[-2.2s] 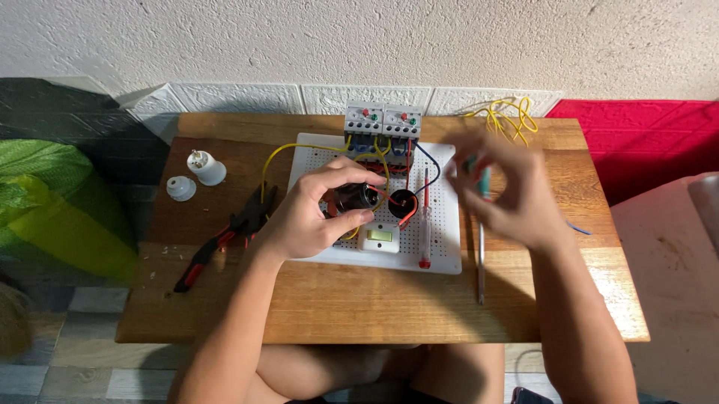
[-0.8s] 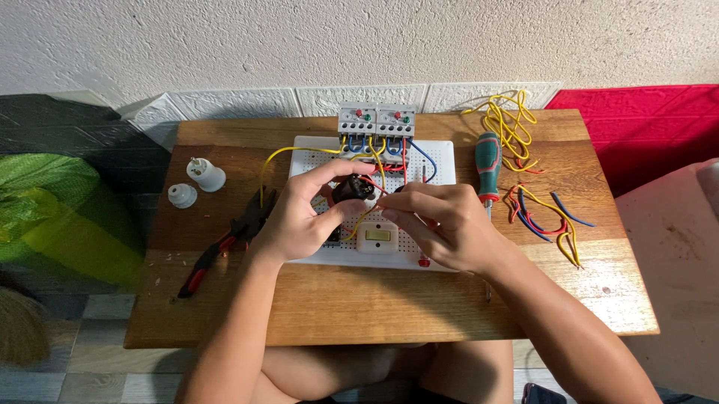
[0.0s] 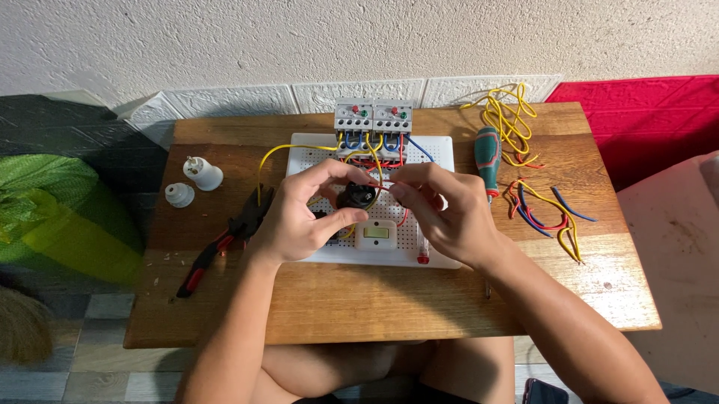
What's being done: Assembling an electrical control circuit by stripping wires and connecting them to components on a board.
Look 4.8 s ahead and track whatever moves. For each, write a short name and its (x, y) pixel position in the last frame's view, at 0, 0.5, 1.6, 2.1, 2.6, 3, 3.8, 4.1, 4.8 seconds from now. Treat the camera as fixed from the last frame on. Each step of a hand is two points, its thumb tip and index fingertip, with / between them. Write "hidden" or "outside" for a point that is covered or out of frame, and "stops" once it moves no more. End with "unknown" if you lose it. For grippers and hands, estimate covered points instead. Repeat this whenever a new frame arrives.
left hand: (369, 214)/(366, 180) (373, 216)/(365, 171) (374, 214)/(370, 169) (373, 208)/(373, 174) (364, 201)/(370, 179) (364, 200)/(371, 179) (365, 201)/(368, 179) (368, 202)/(370, 182) (378, 208)/(373, 177)

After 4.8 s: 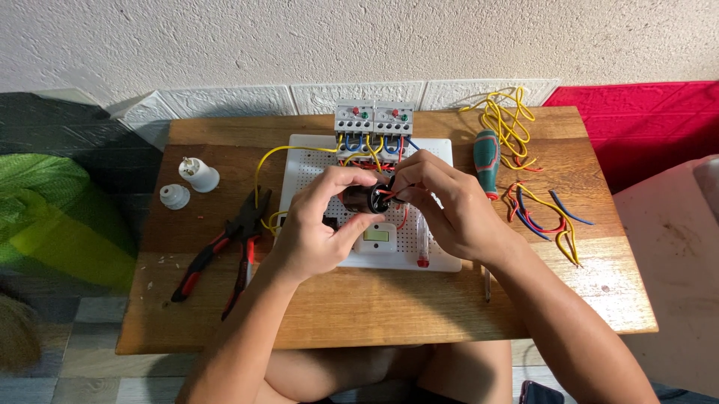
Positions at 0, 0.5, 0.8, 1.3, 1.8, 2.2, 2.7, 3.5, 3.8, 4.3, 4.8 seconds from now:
black lamp socket: (366, 199) (366, 194) (364, 198) (364, 204) (364, 206) (364, 209) (360, 222) (355, 220) stops
pair of red wires: (389, 194) (386, 191) (379, 197) (379, 203) (378, 204) (375, 208) (373, 223) (374, 219) (373, 222) (367, 223) (380, 213)
left hand: (377, 213)/(373, 182) (376, 207)/(383, 172) (376, 206)/(389, 169) (382, 209)/(393, 172) (380, 215)/(391, 169) (382, 215)/(391, 170) (397, 230)/(394, 182) (393, 221)/(389, 177) (394, 223)/(381, 172) (389, 222)/(381, 176) (380, 216)/(374, 175)
right hand: (403, 188)/(393, 191) (397, 184)/(393, 190) (390, 196)/(387, 198) (393, 200)/(385, 204) (393, 198)/(382, 202) (387, 202)/(381, 206) (383, 219)/(380, 224) (388, 211)/(378, 217) (382, 217)/(378, 216) (383, 218)/(375, 217) (443, 156)/(462, 171)

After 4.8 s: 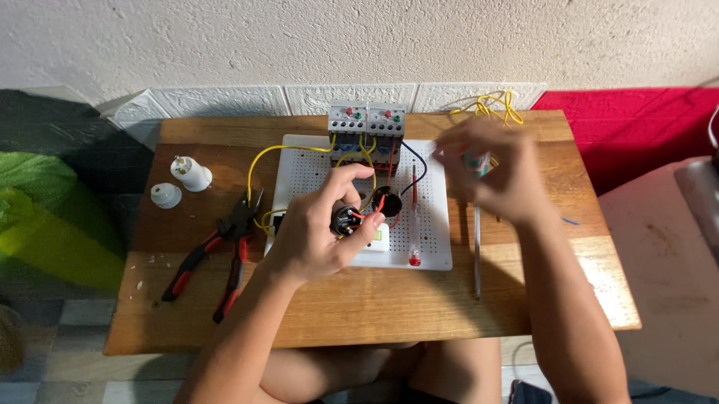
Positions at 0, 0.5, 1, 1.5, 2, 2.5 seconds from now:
black lamp socket: (346, 220) (351, 180) (344, 189) (352, 198) stops
green-handled screwdriver: (477, 206) (477, 206) (512, 172) (554, 205) (512, 206) (516, 209)
pair of red wires: (375, 211) (376, 185) (373, 189) (374, 192) stops
left hand: (375, 214)/(370, 174) (378, 199)/(379, 138) (380, 192)/(352, 107) (381, 199)/(374, 128) (385, 202)/(377, 127) (385, 203)/(376, 127)
right hand: (437, 157)/(456, 171) (453, 166)/(487, 151) (535, 116)/(555, 63) (688, 220)/(648, 192) (650, 236)/(614, 193) (649, 259)/(617, 219)

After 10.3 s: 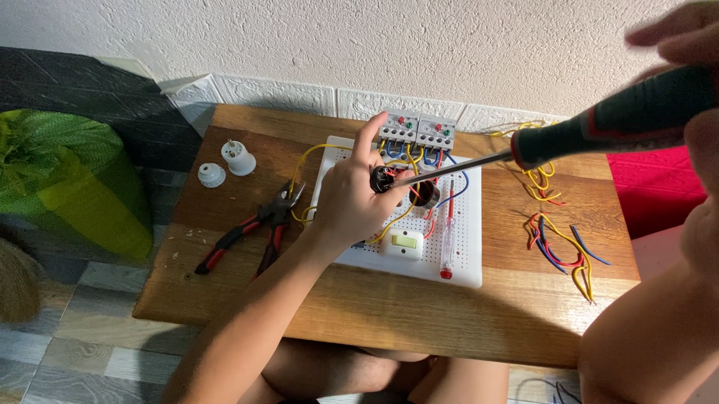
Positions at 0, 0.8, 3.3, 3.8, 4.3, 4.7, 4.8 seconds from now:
green-handled screwdriver: (544, 143) (540, 139) hidden (542, 151) (542, 143) (540, 150) (535, 156)
right hand: (694, 105)/(660, 56) (706, 89)/(683, 17) unknown

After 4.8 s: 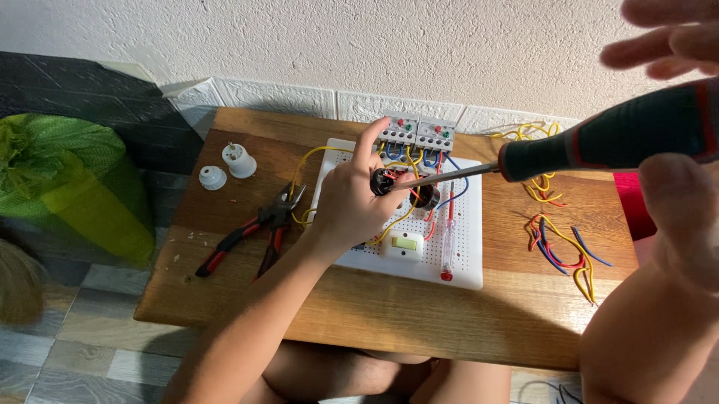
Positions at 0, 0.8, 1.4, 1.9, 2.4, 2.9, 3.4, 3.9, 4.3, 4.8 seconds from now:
green-handled screwdriver: (534, 157) (540, 148) (541, 141) (534, 149) (542, 145) (537, 161) (539, 150) (547, 136) (550, 145) (551, 144)
right hand: (666, 153)/(671, 44) (625, 121)/(622, 111) (617, 95)/(665, 52) (643, 131)/(680, 23) (663, 129)/(646, 88) (636, 184)/(664, 100) (610, 159)/(662, 64) (603, 117)/(659, 39) (617, 162)/(650, 86) (614, 142)/(638, 71)

